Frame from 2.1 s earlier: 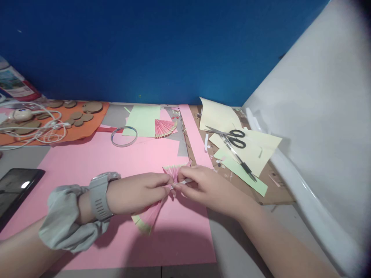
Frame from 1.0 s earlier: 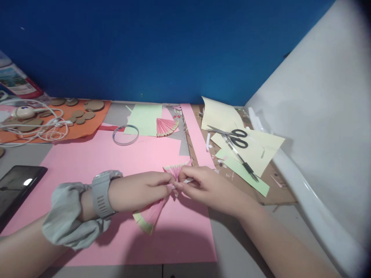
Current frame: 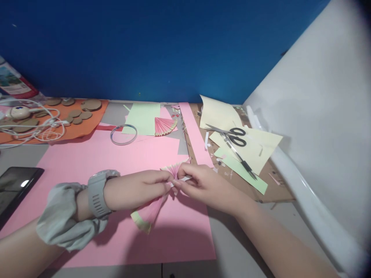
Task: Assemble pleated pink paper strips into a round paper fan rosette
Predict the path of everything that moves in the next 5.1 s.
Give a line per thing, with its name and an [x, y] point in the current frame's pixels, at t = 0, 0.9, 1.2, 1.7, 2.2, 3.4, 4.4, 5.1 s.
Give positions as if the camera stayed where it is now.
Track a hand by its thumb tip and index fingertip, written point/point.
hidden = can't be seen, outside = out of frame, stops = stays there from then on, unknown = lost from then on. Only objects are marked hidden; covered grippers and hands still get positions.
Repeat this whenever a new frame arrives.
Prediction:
white tape strip: [183, 179] [184, 181] [184, 180] [185, 181] [180, 189] [186, 184] [184, 183] [181, 182]
left hand: [173, 184]/[178, 193] [174, 185]/[176, 196] [174, 185]/[178, 197] [174, 186]/[179, 197] [174, 185]/[175, 194] [178, 190]/[176, 210] [178, 188]/[174, 206] [178, 184]/[176, 203]
right hand: [175, 180]/[182, 188] [175, 184]/[184, 188] [176, 183]/[185, 188] [177, 184]/[185, 187] [183, 186]/[192, 195] [181, 187]/[189, 190] [180, 185]/[185, 189] [182, 176]/[184, 183]

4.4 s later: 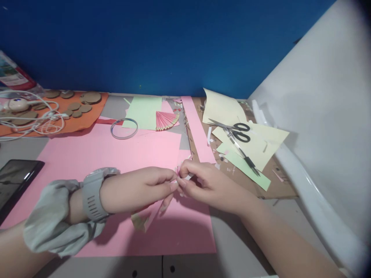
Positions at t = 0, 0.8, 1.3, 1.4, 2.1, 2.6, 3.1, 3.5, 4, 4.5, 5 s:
pleated pink paper with yellow edges: [170, 192] [170, 189] [172, 187] [173, 184] [178, 164] [178, 166] [177, 167] [176, 169] [175, 170] [175, 172] [173, 174]
white tape strip: [185, 178] [182, 177] [181, 176] [180, 176] [180, 172] [181, 172] [181, 176] [181, 174] [183, 175] [181, 175] [176, 174]
right hand: [181, 180]/[186, 185] [184, 172]/[186, 178] [184, 174]/[188, 178] [185, 174]/[188, 179] [188, 175]/[190, 182] [191, 177]/[197, 183] [191, 179]/[195, 184] [191, 178]/[193, 183] [191, 173]/[197, 181] [187, 175]/[190, 181] [184, 175]/[188, 183]

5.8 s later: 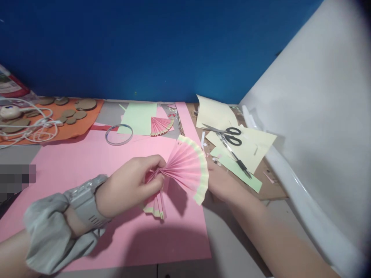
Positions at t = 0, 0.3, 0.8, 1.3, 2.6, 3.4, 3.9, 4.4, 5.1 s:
pleated pink paper with yellow edges: [172, 173] [173, 177] [165, 178] [162, 172] [168, 174] [168, 177] stops
white tape strip: hidden hidden [178, 183] [175, 173] hidden hidden hidden hidden hidden
left hand: [160, 176]/[160, 179] [161, 179]/[161, 183] [172, 182]/[164, 193] [170, 171]/[163, 186] [169, 181]/[169, 190] [168, 183]/[168, 192] [168, 184]/[168, 192] [166, 184]/[169, 192] [169, 182]/[170, 190]
right hand: [189, 170]/[187, 174] [188, 164]/[188, 171] [195, 154]/[185, 163] [184, 172]/[183, 179] [177, 179]/[173, 182] [174, 180]/[175, 186] stops

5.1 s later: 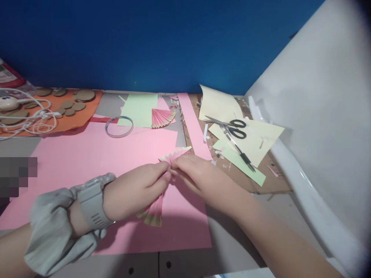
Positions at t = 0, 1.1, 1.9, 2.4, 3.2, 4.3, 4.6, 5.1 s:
pleated pink paper with yellow edges: [169, 170] [167, 170] [163, 166] [165, 165] [168, 171] [169, 162] [166, 166] [164, 169]
white tape strip: hidden [168, 170] [174, 161] [175, 159] [179, 164] [180, 156] [182, 155] [183, 154]
left hand: [170, 174]/[171, 182] [167, 173]/[165, 183] [166, 165]/[158, 178] [168, 165]/[161, 179] [173, 172]/[172, 184] [169, 161]/[173, 174] [172, 162]/[168, 170] [172, 161]/[171, 159]
right hand: [177, 171]/[177, 177] [178, 168]/[173, 173] [191, 154]/[184, 152] [192, 151]/[190, 156] [189, 150]/[189, 155] [191, 159]/[194, 130] [190, 155]/[190, 148] [195, 154]/[201, 144]

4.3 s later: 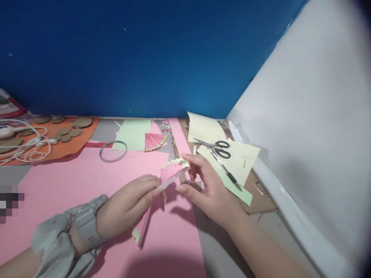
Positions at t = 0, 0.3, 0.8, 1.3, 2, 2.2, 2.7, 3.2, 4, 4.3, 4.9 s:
pleated pink paper with yellow edges: [159, 189] [156, 193] [155, 196] [158, 214] [163, 230] [161, 240] [161, 246] [161, 238] [161, 234] [160, 235] [161, 230]
white tape strip: [170, 181] [172, 181] [173, 180] [167, 193] [166, 210] [167, 220] [166, 224] [164, 223] [164, 222] [164, 224] [169, 208]
left hand: [160, 188]/[164, 200] [163, 189]/[159, 196] [163, 187]/[162, 185] [162, 193]/[169, 185] [163, 196]/[166, 203] [161, 194]/[163, 202] [160, 193]/[164, 200] [157, 186]/[159, 193] [154, 179]/[155, 187] [153, 177]/[154, 184] [142, 169]/[159, 180]
right hand: [178, 186]/[180, 158] [179, 181]/[178, 174] [183, 180]/[187, 171] [178, 184]/[178, 187] [176, 198]/[169, 204] [173, 201]/[176, 213] [177, 206]/[181, 222] [177, 214]/[174, 228] [177, 225]/[175, 238] [178, 233]/[183, 248] [177, 209]/[176, 215]

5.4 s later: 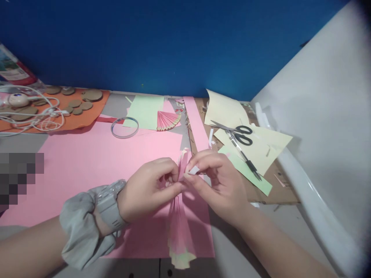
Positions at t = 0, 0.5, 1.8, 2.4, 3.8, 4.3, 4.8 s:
pleated pink paper with yellow edges: [180, 205] [176, 194] [178, 202] [178, 201] [179, 204] [178, 206] [175, 210]
white tape strip: [192, 171] [192, 171] [187, 173] [188, 173] [186, 177] [185, 182] [184, 187]
left hand: [184, 182]/[175, 185] [184, 180]/[184, 176] [191, 187]/[176, 192] [192, 184]/[177, 196] [194, 189]/[180, 193] [194, 187]/[182, 192] [191, 183]/[182, 191]
right hand: [190, 177]/[197, 172] [193, 175]/[198, 173] [192, 166]/[194, 165] [194, 161]/[195, 161] [192, 165]/[194, 166] [191, 168]/[193, 169] [189, 170]/[191, 170]

